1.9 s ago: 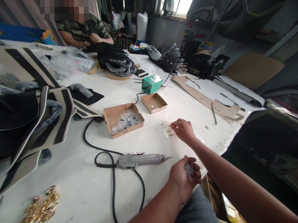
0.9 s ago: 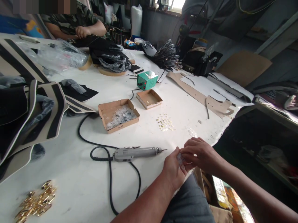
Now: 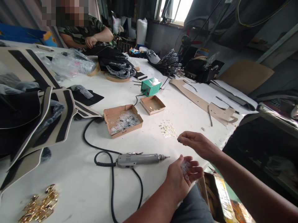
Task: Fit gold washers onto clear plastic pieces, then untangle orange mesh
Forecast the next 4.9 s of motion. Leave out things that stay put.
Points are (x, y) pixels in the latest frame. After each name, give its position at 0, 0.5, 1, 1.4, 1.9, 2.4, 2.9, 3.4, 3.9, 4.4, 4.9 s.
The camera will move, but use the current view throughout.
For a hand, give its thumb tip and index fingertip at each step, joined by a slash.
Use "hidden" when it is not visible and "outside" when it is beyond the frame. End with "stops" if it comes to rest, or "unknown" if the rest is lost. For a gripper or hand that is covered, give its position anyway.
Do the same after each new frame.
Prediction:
right hand: (179, 138)/(179, 143) (165, 116)/(167, 119) (168, 123)/(168, 126) (167, 124)/(168, 126) (166, 127)/(168, 128) (170, 125)/(171, 128) (189, 170)/(184, 166) (188, 162)/(186, 165) (187, 158)/(189, 161) (187, 154)/(186, 159) (188, 155)/(192, 158)

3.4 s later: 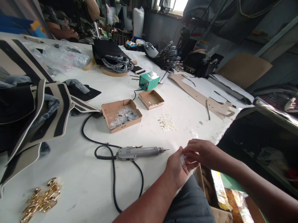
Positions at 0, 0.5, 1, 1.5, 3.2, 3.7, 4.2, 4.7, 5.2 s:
right hand: (186, 153)/(184, 156) (185, 149)/(187, 153) (185, 146)/(184, 151) (187, 147)/(190, 149) unknown

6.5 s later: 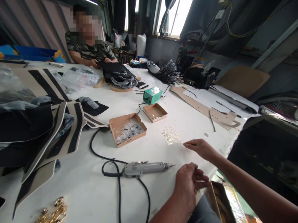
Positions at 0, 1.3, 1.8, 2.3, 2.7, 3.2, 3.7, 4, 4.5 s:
left hand: (194, 165)/(197, 168) (194, 164)/(197, 167) (194, 164)/(198, 167) (197, 166)/(201, 170) (198, 167)/(203, 171) (205, 174)/(210, 179) (197, 167)/(202, 170) (197, 167)/(202, 170) (195, 165)/(199, 168)
right hand: (185, 145)/(185, 147) (175, 141)/(173, 143) (173, 142)/(174, 143) (176, 148)/(176, 150) (174, 174)/(175, 177) (174, 160)/(173, 162) (173, 140)/(174, 142) stops

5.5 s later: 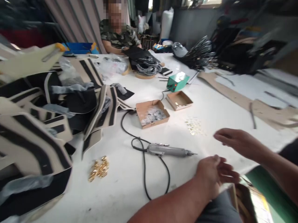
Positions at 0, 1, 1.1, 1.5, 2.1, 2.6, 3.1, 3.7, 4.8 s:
left hand: (217, 157)/(228, 162) (210, 154)/(221, 158) (210, 153)/(221, 158) (208, 150)/(221, 156) (212, 151)/(225, 155) (210, 150)/(223, 156) (209, 152)/(222, 157) (209, 151)/(223, 156) (209, 151)/(226, 156)
right hand: (217, 138)/(219, 141) (192, 125)/(194, 126) (192, 124)/(194, 126) (203, 125)/(203, 128) (220, 164)/(215, 160) (220, 150)/(221, 153) (192, 121)/(194, 123) (190, 122)/(192, 124) (189, 121)/(188, 124)

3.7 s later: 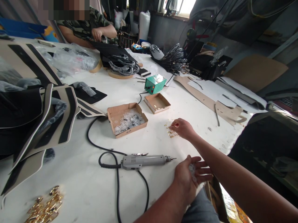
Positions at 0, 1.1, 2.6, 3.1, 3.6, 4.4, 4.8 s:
left hand: (189, 156)/(201, 160) (189, 156)/(203, 160) (189, 154)/(201, 158) (190, 156)/(203, 162) (190, 155)/(203, 160) (195, 159)/(204, 163) (191, 158)/(200, 163)
right hand: (171, 127)/(173, 128) (170, 126)/(169, 128) (197, 157)/(195, 156) (196, 168)/(193, 167) (198, 154)/(200, 158) (198, 159)/(200, 163) (198, 157)/(198, 160)

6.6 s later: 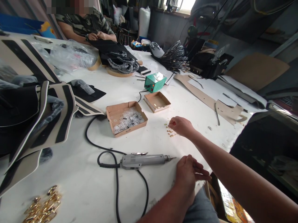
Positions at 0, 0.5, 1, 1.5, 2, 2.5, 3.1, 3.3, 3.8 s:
left hand: (189, 156)/(197, 162) (189, 155)/(196, 162) (191, 155)/(197, 161) (190, 155)/(196, 161) (190, 155)/(196, 161) (189, 155)/(197, 162) (192, 155)/(199, 159) (191, 155)/(200, 159) (188, 155)/(196, 156)
right hand: (170, 126)/(171, 126) (181, 130)/(182, 133) (194, 159)/(197, 162) (173, 123)/(173, 127) (169, 124)/(169, 126) (171, 123)/(170, 125) (195, 159)/(193, 160) (195, 157)/(194, 160) (190, 150)/(191, 154)

